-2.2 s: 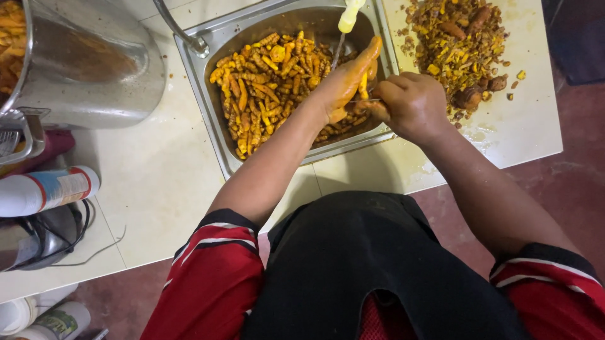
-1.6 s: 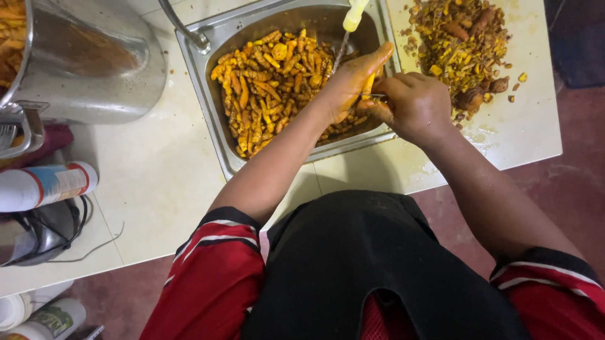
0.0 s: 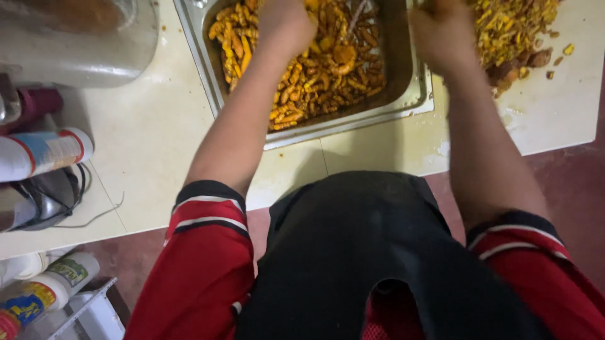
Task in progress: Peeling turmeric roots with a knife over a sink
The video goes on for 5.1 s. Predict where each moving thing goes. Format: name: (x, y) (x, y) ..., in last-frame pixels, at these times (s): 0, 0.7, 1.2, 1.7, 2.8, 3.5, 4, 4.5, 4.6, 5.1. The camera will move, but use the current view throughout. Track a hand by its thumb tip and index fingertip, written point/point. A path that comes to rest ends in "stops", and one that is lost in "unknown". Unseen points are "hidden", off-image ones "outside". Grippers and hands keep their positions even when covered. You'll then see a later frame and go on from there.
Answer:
black-handled knife: hidden (389, 76) (407, 92) (409, 95) (389, 66) (423, 54) (462, 82) (386, 66) (384, 65) (376, 68)
large knobby turmeric root: hidden hidden (362, 14) (365, 20) (369, 46) (379, 53) (367, 10) (374, 20) (371, 22) (371, 26)
right hand: (416, 12)/(414, 14) (378, 72)/(376, 57) (399, 85)/(402, 79) (403, 90)/(405, 84) (385, 72)/(401, 24) (412, 53)/(415, 25) (462, 54)/(482, 19) (381, 73)/(385, 26) (379, 71)/(384, 22) (375, 73)/(375, 38)

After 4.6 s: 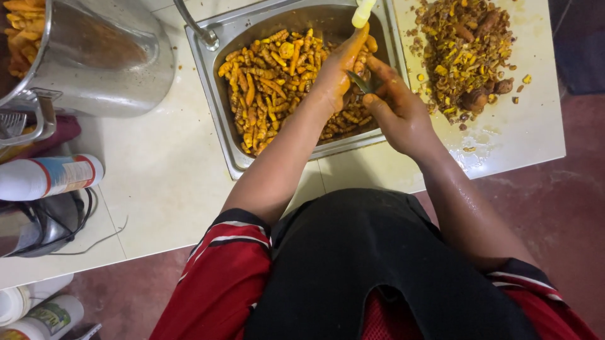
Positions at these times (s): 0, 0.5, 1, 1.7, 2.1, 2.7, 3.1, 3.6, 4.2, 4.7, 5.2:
black-handled knife: (372, 93) (367, 96) (446, 101) (386, 90) (384, 87) (381, 84) (456, 101) (385, 76) (387, 74) (461, 96) (402, 76)
large knobby turmeric root: (360, 60) (360, 64) (352, 62) (362, 69) (359, 62) (367, 66) (354, 65) (366, 59) (370, 57) (349, 52) (358, 61)
left hand: (364, 26)/(373, 47) (354, 32)/(366, 54) (346, 28)/(367, 43) (355, 36)/(374, 48) (353, 31)/(375, 47) (362, 43)/(377, 55) (353, 43)/(370, 46) (366, 63)/(382, 44) (371, 65)/(379, 50) (352, 29)/(360, 19) (356, 28)/(370, 58)
right hand: (369, 98)/(370, 60) (366, 100)/(364, 72) (448, 68)/(459, 36) (381, 86)/(381, 59) (414, 78)/(424, 43) (376, 85)/(374, 71) (454, 72)/(465, 40) (380, 79)/(386, 45) (386, 78)/(390, 48) (470, 64)/(492, 41) (397, 81)/(404, 46)

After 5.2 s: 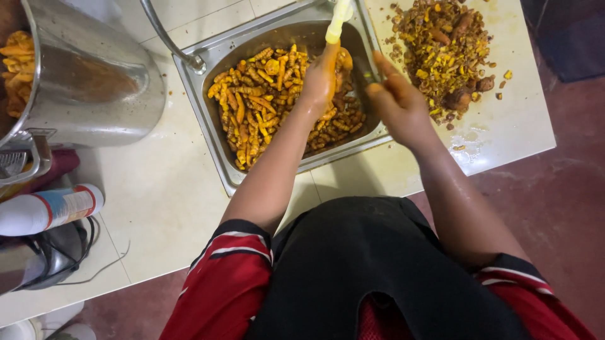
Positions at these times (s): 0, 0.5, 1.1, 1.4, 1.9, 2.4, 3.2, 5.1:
black-handled knife: (380, 83) (367, 87) (359, 89) (355, 90) (367, 93) (362, 93) (354, 94) (406, 105)
left hand: (332, 41)/(349, 68) (340, 50)/(356, 77) (335, 40)/(352, 42) (344, 38)/(359, 46) (340, 45)/(360, 51) (330, 37)/(352, 47) (333, 46)/(357, 56) (311, 119)/(318, 109)
right hand: (376, 88)/(380, 54) (362, 84)/(359, 61) (397, 79)/(399, 52) (350, 93)/(352, 56) (365, 85)/(363, 55) (415, 68)/(425, 34) (353, 99)/(351, 87) (397, 94)/(395, 89)

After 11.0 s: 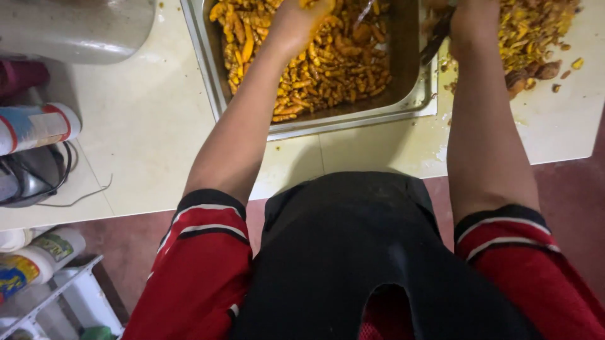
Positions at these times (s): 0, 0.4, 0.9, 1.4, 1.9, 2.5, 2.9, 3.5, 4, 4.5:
black-handled knife: (442, 28) (436, 51) (428, 83) (430, 79) (482, 76) (462, 80) (418, 49) outside (391, 47) (400, 78)
left hand: outside (283, 7)/outside unknown
right hand: (465, 2)/outside (432, 78)/(442, 45) (425, 85)/(427, 64) (427, 82)/(431, 64) (475, 79)/(484, 60) (452, 82)/(453, 71) (407, 33)/(412, 26) outside (372, 22)/(376, 25) (388, 74)/(387, 72)

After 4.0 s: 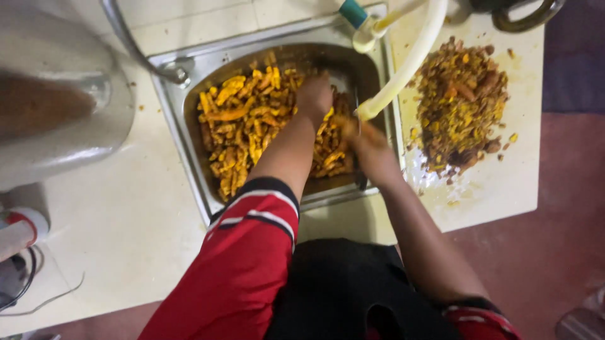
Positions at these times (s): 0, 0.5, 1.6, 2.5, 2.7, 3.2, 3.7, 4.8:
black-handled knife: (360, 151) (369, 163) (372, 215) (383, 217) (406, 206) (438, 194) (389, 188) (380, 178)
small turmeric root: hidden (342, 104) (343, 184) (368, 193) (355, 166) (354, 98) (349, 95) (354, 152)
left hand: (329, 88)/(326, 76) (358, 105)/(353, 95) (354, 181)/(370, 152) (368, 199)/(385, 169) (353, 162)/(369, 144) (355, 87)/(357, 96) (367, 102)/(370, 93) (360, 149)/(374, 142)
right hand: (342, 136)/(345, 130) (358, 160)/(357, 158) (369, 220)/(370, 177) (380, 211)/(374, 181) (407, 196)/(407, 159) (443, 176)/(458, 145) (389, 178)/(385, 162) (375, 187)/(382, 150)

